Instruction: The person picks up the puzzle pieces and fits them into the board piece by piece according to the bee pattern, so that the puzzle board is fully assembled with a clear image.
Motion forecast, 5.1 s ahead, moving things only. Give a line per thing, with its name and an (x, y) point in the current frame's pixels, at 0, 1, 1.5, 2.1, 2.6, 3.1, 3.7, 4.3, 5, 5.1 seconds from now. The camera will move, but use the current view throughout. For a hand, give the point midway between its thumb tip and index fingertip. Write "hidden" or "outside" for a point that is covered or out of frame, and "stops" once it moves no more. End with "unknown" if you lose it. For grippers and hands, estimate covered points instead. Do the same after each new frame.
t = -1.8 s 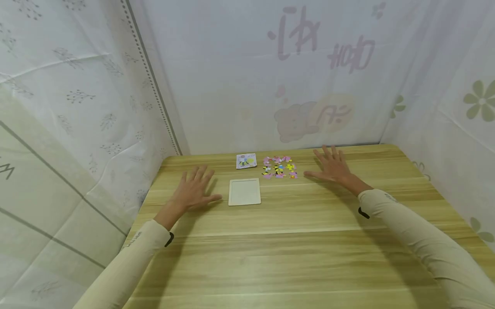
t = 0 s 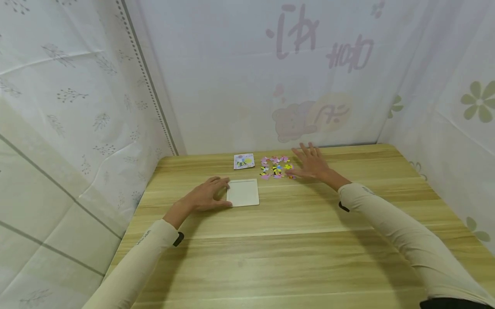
pink corner puzzle piece: (265, 160) (265, 160) (265, 160) (265, 160) (265, 160) (263, 160) (263, 162) (260, 166) (248, 179) (246, 181)
right hand: (286, 160) (275, 159) (268, 158) (264, 161) (263, 161) (262, 159) (261, 161) (258, 166) (245, 179) (243, 180)

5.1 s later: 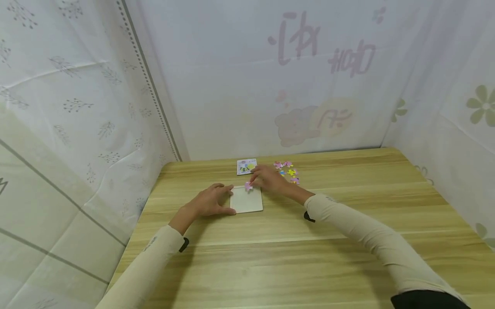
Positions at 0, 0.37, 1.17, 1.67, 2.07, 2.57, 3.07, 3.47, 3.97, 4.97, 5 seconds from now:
pink corner puzzle piece: (249, 185) (244, 191) (242, 192) (237, 192) stops
right hand: (246, 185) (242, 189) (240, 195) (235, 195) (232, 194) (232, 194) (241, 187) (256, 175) (266, 167) stops

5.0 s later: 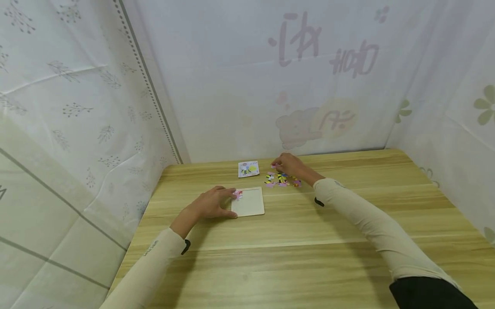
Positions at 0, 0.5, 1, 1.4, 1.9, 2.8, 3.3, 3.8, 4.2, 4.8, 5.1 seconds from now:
pink edge puzzle piece: (277, 165) (274, 167) (272, 168) (269, 173) (262, 180) (253, 189) (248, 192) stops
right hand: (269, 167) (266, 168) (265, 171) (262, 176) (256, 184) (246, 193) (241, 196) (240, 196) (240, 196) (254, 184) (264, 176)

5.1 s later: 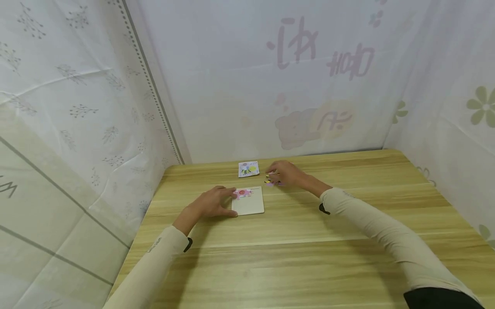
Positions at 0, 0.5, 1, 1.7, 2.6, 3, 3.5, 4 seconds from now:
pink corner puzzle piece: (289, 166) (289, 166) (288, 166) (286, 165) (286, 166) (283, 170) (276, 176) (271, 180)
right hand: (263, 176) (281, 164) (285, 165) (279, 167) (280, 169) (276, 172) (269, 180) (264, 186)

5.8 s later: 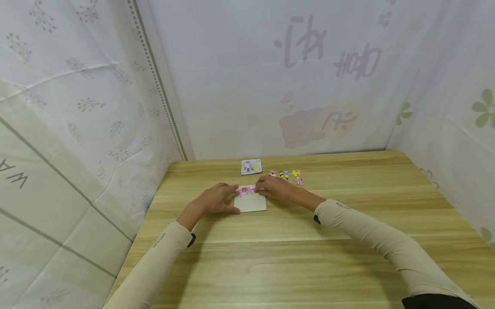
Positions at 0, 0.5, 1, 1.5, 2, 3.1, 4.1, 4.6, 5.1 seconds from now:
bee face puzzle piece: (273, 175) (273, 175) (273, 175) (271, 175) (269, 177) (257, 188) (257, 190) (253, 193) (244, 197)
right hand: (252, 195) (262, 181) (268, 175) (267, 174) (265, 175) (253, 187) (249, 192) (244, 196) (239, 200)

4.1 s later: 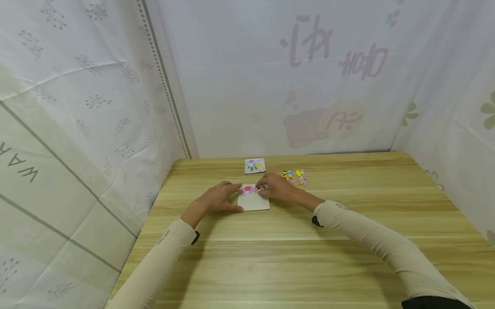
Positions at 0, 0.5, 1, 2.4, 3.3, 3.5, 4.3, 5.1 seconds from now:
bee face puzzle piece: (261, 189) (257, 191) (247, 195) stops
right hand: (253, 191) (248, 195) (243, 199) (239, 199) (240, 199) (243, 196) (279, 172) (283, 173)

